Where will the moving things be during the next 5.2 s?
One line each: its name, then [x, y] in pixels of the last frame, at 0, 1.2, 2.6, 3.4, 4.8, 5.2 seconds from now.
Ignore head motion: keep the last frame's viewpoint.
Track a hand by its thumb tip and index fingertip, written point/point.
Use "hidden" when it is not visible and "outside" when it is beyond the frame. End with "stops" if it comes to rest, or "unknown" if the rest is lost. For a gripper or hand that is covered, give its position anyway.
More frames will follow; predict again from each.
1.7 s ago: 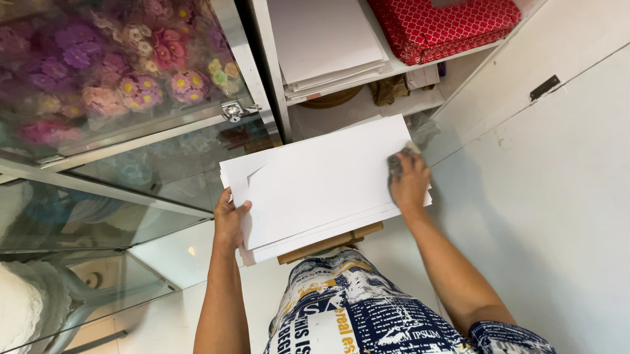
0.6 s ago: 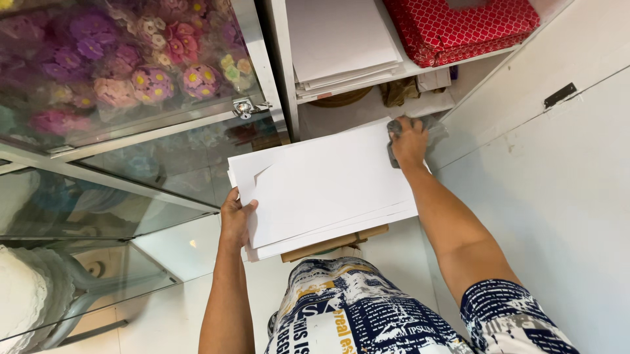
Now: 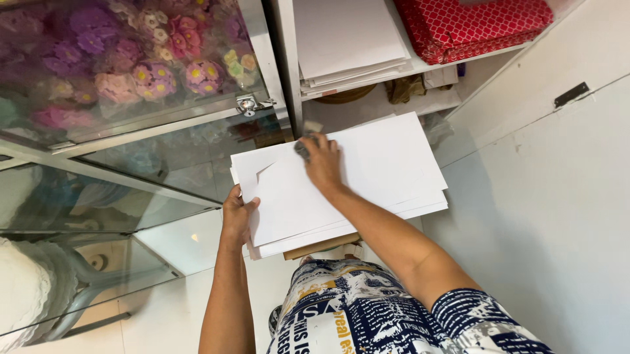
gray cleaning cloth: [306, 146] [393, 158] [322, 199] [386, 149] [351, 135] [283, 156]
right hand: [308, 162]/[301, 141] [393, 168]/[388, 144] [337, 220]/[308, 206] [382, 168]/[378, 147] [354, 151]/[348, 130] [284, 175]/[276, 154]

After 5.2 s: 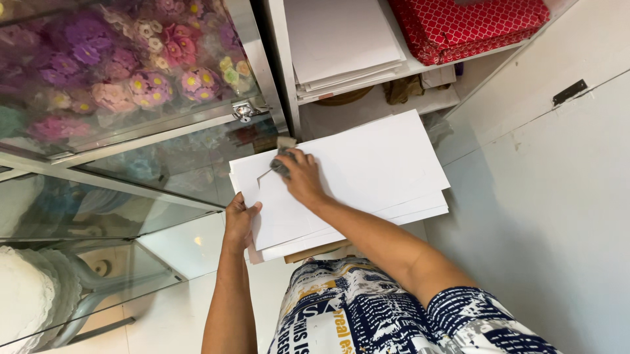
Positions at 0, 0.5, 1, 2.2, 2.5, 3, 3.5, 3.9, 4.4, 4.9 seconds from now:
gray cleaning cloth: [282, 160] [270, 212] [351, 201] [467, 193] [392, 224] [411, 210] [453, 167] [453, 141] [427, 137] [403, 103]
flat white cardboard sheet: [339, 179] [339, 176] [337, 178] [365, 160] [408, 133] [393, 105] [381, 92] [371, 76] [356, 49] [350, 30]
left hand: [261, 202]/[259, 194] [261, 202]/[258, 192] [262, 202]/[259, 192] [274, 205]/[266, 194] [317, 204]/[306, 191] [350, 194]/[331, 181] [346, 178]/[339, 174] [348, 159]/[346, 150] [334, 119]/[328, 113] [330, 76]/[337, 85]
right hand: [283, 179]/[275, 159] [279, 231]/[263, 214] [362, 221]/[340, 204] [480, 187]/[493, 169] [417, 195]/[396, 189] [395, 183]/[397, 164] [422, 145]/[408, 145] [431, 94]/[408, 105] [451, 105]/[412, 116] [401, 65]/[394, 80]

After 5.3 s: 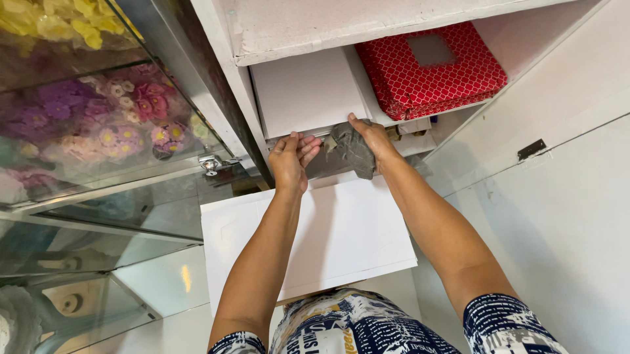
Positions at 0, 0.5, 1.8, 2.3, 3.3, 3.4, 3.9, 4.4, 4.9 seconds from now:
gray cleaning cloth: [354, 148] [350, 149] [349, 205] [305, 212] [361, 183] [334, 186] [234, 224] [234, 274] [343, 238]
flat white cardboard sheet: [309, 244] [309, 244] [309, 244] [305, 245] [308, 239] [308, 238] [313, 233] stops
left hand: [294, 132]/[301, 135] [296, 147]/[301, 148] [220, 241]/[190, 223] [215, 246]/[202, 227] [222, 244]/[217, 230] [219, 243]/[215, 230] [211, 241]/[213, 231] [214, 243]/[217, 236] [216, 244]/[218, 236]
right hand: [345, 114]/[348, 129] [345, 116]/[350, 131] [345, 217]/[344, 202] [308, 229]/[298, 212] [357, 197]/[357, 179] [333, 203]/[330, 184] [240, 238]/[227, 215] [254, 290]/[226, 276] [351, 260]/[335, 235]

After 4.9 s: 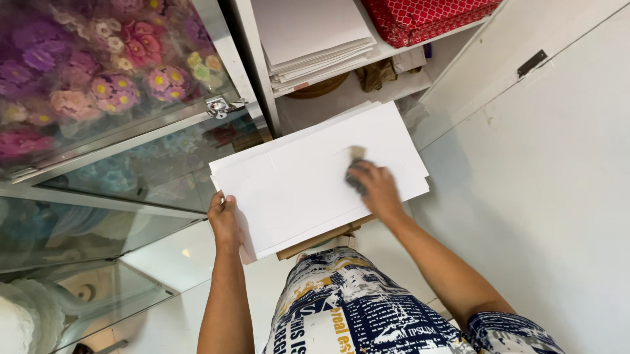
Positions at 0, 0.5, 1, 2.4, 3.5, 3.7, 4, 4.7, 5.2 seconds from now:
gray cleaning cloth: [356, 173] [380, 164] [262, 230] [236, 174] [350, 186] [392, 163] [349, 165] [358, 120] [336, 121]
flat white cardboard sheet: [319, 177] [319, 178] [321, 175] [320, 174] [317, 177] [313, 177] [313, 179] [304, 178] [307, 174]
right hand: [366, 194]/[348, 170] [381, 183]/[375, 162] [285, 240]/[253, 238] [247, 191]/[229, 170] [364, 207]/[341, 187] [397, 179]/[384, 157] [355, 188]/[341, 166] [360, 128]/[354, 108] [338, 141]/[333, 122]

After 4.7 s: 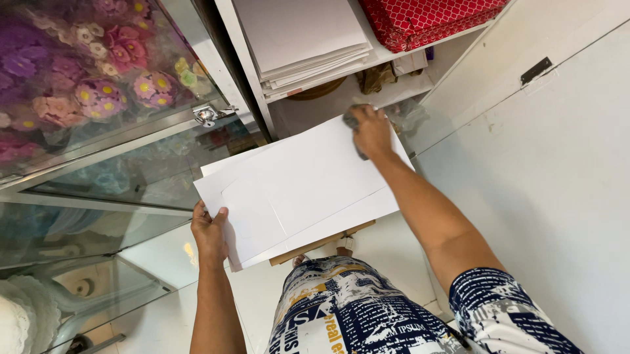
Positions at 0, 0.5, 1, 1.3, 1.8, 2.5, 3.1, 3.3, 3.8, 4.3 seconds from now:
gray cleaning cloth: [354, 125] [332, 126] [261, 219] [311, 198] [398, 174] [247, 222] [363, 132] [347, 123] [248, 166] [233, 217]
flat white cardboard sheet: [298, 184] [301, 180] [309, 181] [309, 182] [307, 183] [311, 181] [300, 184] [304, 183] [309, 180] [312, 178]
right hand: [357, 133]/[351, 113] [334, 146]/[329, 128] [280, 233]/[254, 226] [327, 217]/[301, 199] [397, 193]/[395, 168] [267, 240]/[241, 226] [363, 138]/[364, 118] [344, 143]/[345, 124] [254, 185]/[241, 168] [248, 237]/[227, 213]

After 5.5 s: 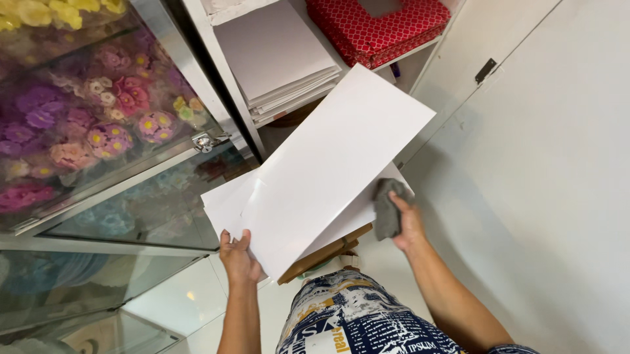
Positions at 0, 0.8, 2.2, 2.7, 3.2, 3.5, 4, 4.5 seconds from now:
gray cleaning cloth: [388, 207] hidden [376, 143] [353, 107] [365, 105] [361, 135] [352, 159] [342, 161]
flat white cardboard sheet: [330, 169] [355, 135] [300, 74] [285, 57] [280, 53] [280, 55] stops
left hand: [245, 231]/[234, 221] [303, 227]/[281, 221] [311, 128]/[287, 133] [294, 102]/[293, 109] [282, 92]/[287, 99] [287, 97]/[286, 101] [285, 192]/[263, 175] [243, 233]/[209, 224]
right hand: [387, 193]/[389, 191] [360, 154]/[346, 160] [362, 113]/[359, 108] [340, 76]/[343, 84] [353, 75]/[357, 84] [350, 111]/[355, 114] [343, 155]/[348, 138] [338, 169]/[337, 153]

